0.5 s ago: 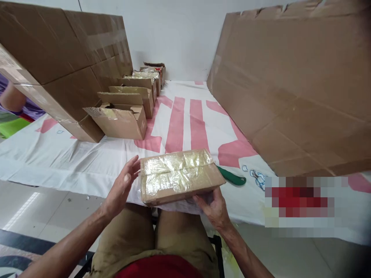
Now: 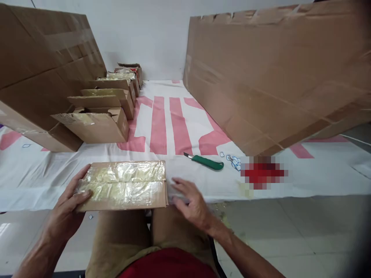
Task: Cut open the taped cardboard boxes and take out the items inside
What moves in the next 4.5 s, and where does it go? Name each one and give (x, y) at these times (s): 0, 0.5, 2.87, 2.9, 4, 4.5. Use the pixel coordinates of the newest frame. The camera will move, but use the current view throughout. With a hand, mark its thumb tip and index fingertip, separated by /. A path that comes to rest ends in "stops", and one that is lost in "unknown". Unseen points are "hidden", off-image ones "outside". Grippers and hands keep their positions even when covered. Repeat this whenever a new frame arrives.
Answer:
cardboard box with yellowish tape: (123, 185) (137, 181) (128, 186) stops
green utility knife: (206, 161) (197, 158) (223, 187) (223, 190) (199, 169) (206, 172)
strip of clear yellowish tape: hidden hidden hidden hidden (204, 236) (230, 224)
right hand: (175, 196)/(172, 181) (204, 160)/(201, 156) (222, 174)/(213, 184) (222, 176)/(213, 187) (202, 182)/(199, 177) (240, 209)/(238, 213)

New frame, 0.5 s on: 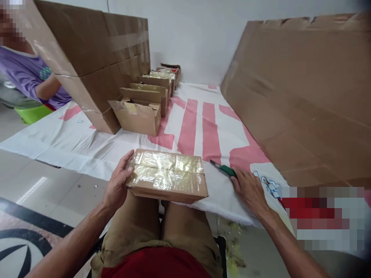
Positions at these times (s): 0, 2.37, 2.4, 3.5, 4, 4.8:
cardboard box with yellowish tape: (168, 175) (159, 178) stops
green utility knife: (227, 171) (263, 211) (263, 214) (229, 183) (237, 189) (237, 189)
strip of clear yellowish tape: hidden hidden hidden (242, 253) (272, 254) (302, 239)
right hand: (235, 176)/(231, 171) (267, 196)/(249, 204) (266, 199)/(249, 207) (232, 198)/(227, 191) (280, 244)/(275, 247) (304, 239)/(288, 232)

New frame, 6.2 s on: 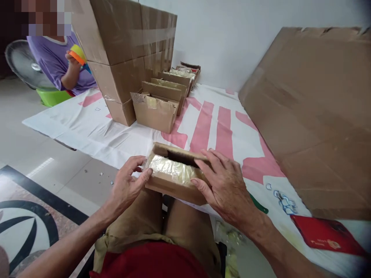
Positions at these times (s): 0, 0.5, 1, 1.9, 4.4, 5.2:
cardboard box with yellowish tape: (177, 174) (178, 175) (182, 183) (179, 184) (216, 149) (216, 149)
pink pack of wet wipes: hidden (178, 174) (178, 174) (178, 174) (135, 181) (157, 66)
left hand: (149, 167)/(149, 162) (145, 177)/(149, 172) (154, 178)/(169, 181) (151, 176)/(152, 166) (115, 158)/(127, 149) (118, 56)/(127, 51)
right hand: (194, 174)/(195, 165) (197, 192)/(196, 190) (196, 209)/(190, 211) (213, 184)/(209, 179) (162, 189)/(144, 157) (191, 99)/(225, 29)

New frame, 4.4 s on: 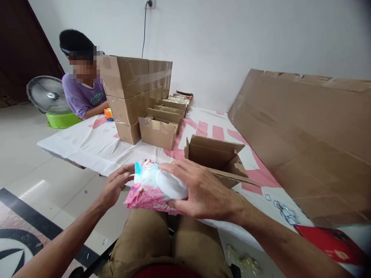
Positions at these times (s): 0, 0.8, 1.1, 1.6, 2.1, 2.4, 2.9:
pink pack of wet wipes: (155, 188) (178, 117) (204, 81) (146, 158) (152, 150) (154, 148) (155, 142)
left hand: (130, 172)/(137, 165) (158, 112)/(152, 101) (175, 78)/(162, 58) (137, 162)/(137, 157) (142, 154)/(137, 146) (146, 149)/(142, 145) (148, 150)/(141, 138)
right hand: (173, 196)/(158, 169) (195, 132)/(209, 93) (247, 94)/(265, 40) (153, 165)/(157, 148) (161, 156)/(167, 148) (160, 153)/(164, 146) (159, 164)/(164, 152)

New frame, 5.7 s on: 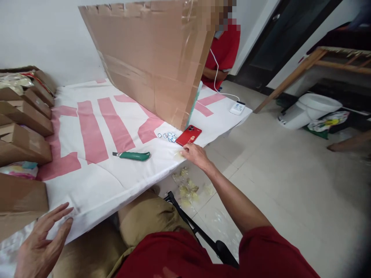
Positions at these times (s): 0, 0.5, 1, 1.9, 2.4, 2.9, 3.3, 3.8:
strip of clear yellowish tape: (180, 154) (182, 155) (178, 182) (157, 198) (168, 198) (195, 180) (204, 191) hidden
left hand: (72, 216)/(72, 210) (94, 208)/(96, 200) (155, 195)/(154, 186) (156, 197)/(154, 196) (163, 200)/(165, 196) (155, 208)/(155, 202) (154, 207)/(154, 203) (140, 229)/(143, 220)
right hand: (182, 152)/(183, 152) (183, 154)/(182, 154) (181, 181)/(183, 183) (168, 197)/(160, 194) (171, 196)/(171, 200) (196, 185)/(196, 183) (198, 183)/(199, 180) unknown

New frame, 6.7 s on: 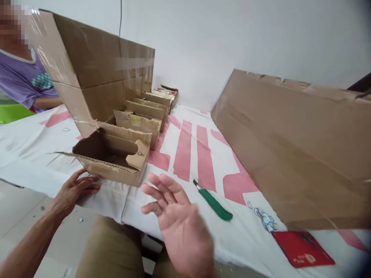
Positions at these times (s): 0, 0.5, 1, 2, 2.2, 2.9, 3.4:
taped cardboard box with exposed corrugation: hidden hidden (26, 130) (26, 130) (26, 130) (32, 134) outside
left hand: (94, 179)/(89, 169) (94, 176)/(88, 168) (94, 176)/(89, 166) (99, 163)/(90, 158) (63, 170)/(53, 158) (17, 130)/(0, 125) outside

